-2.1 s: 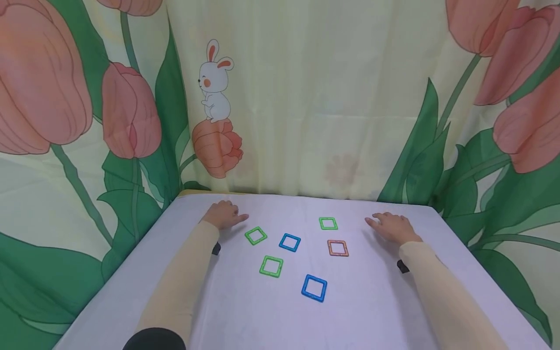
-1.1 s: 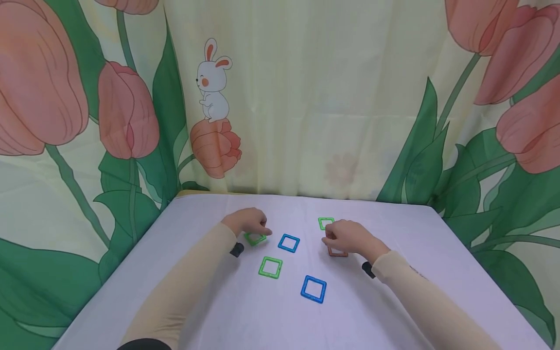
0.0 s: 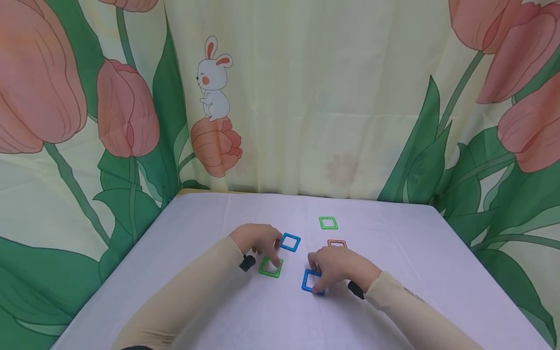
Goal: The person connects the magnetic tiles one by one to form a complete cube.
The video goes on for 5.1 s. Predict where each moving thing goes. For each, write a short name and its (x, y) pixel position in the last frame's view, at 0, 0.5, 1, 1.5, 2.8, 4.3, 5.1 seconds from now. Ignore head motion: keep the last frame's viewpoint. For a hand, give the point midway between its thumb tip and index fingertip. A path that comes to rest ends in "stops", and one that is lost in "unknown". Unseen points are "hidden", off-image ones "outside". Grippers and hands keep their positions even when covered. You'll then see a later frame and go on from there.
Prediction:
green square magnetic tile: (271, 267) (274, 267) (278, 264) (289, 260) (297, 259) stops
blue square magnetic tile: (313, 282) (312, 270) (312, 268) (311, 267) stops
left hand: (280, 261) (279, 267) (284, 265) (293, 262) (300, 259) stops
right hand: (316, 284) (317, 272) (316, 271) (316, 270) (313, 269) (342, 249) (340, 238)

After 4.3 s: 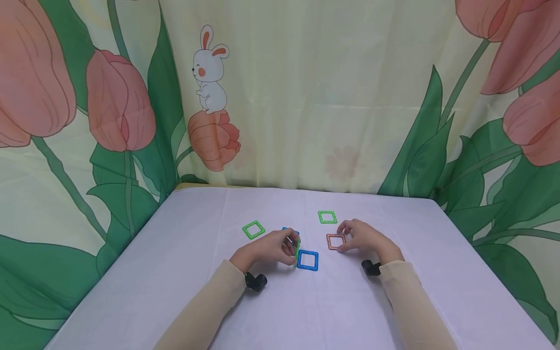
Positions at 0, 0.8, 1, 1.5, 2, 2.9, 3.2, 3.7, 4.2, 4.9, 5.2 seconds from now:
orange square magnetic tile: (336, 241) (335, 234) (332, 233) (327, 232) (319, 235) (310, 243) (309, 245) (310, 246) (310, 246) (306, 247) (305, 249)
green square magnetic tile: (327, 217) (327, 217) (327, 217) (327, 217) (327, 217) (327, 217) (327, 217) (327, 217) (327, 217) (334, 233) (334, 230)
left hand: (301, 255) (301, 255) (301, 255) (301, 255) (301, 254) (301, 254) (301, 253) (302, 254) (306, 241) (304, 247) (303, 251)
right hand: (341, 244) (339, 234) (338, 229) (332, 228) (323, 232) (314, 239) (314, 242) (314, 243) (328, 224) (338, 242) (337, 237)

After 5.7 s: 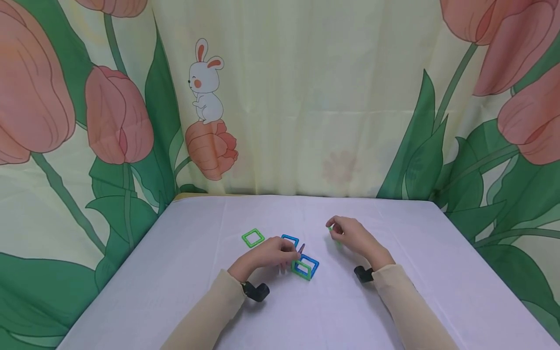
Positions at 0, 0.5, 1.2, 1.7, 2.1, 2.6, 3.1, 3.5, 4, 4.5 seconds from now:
green square magnetic tile: (334, 234) (327, 236) (316, 243) (312, 248) (310, 250) stops
right hand: (333, 230) (328, 230) (316, 238) (312, 242) (310, 244) (309, 246) (309, 246) (321, 260) (322, 271) (320, 268)

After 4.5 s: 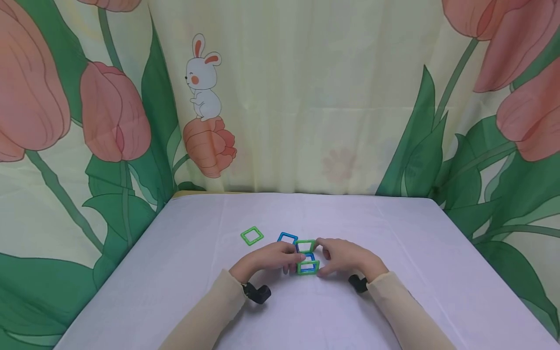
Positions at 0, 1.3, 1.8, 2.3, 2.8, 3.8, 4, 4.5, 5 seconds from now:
green square magnetic tile: (308, 267) (314, 259) stops
green square magnetic tile: (305, 247) (293, 253) (291, 258) stops
blue square magnetic tile: (287, 239) (287, 239) (287, 239) (286, 241) (284, 243) (298, 244) (301, 247) stops
left hand: (303, 264) (308, 288) (285, 240) (282, 244) (280, 250) (297, 239) (298, 239) (301, 241) (297, 237)

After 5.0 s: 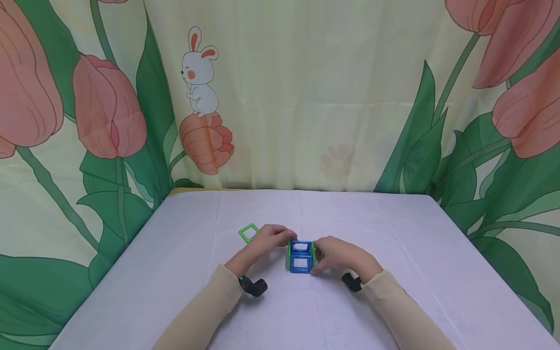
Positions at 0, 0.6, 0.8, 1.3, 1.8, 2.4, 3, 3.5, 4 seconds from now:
green square magnetic tile: (249, 232) (249, 232) (251, 233) (251, 233) (251, 232) (257, 228) (276, 226) (291, 235) (301, 246)
left hand: (296, 234) (252, 221) (253, 230) (252, 235) (252, 234) (260, 229) (278, 228) (292, 238) (302, 250)

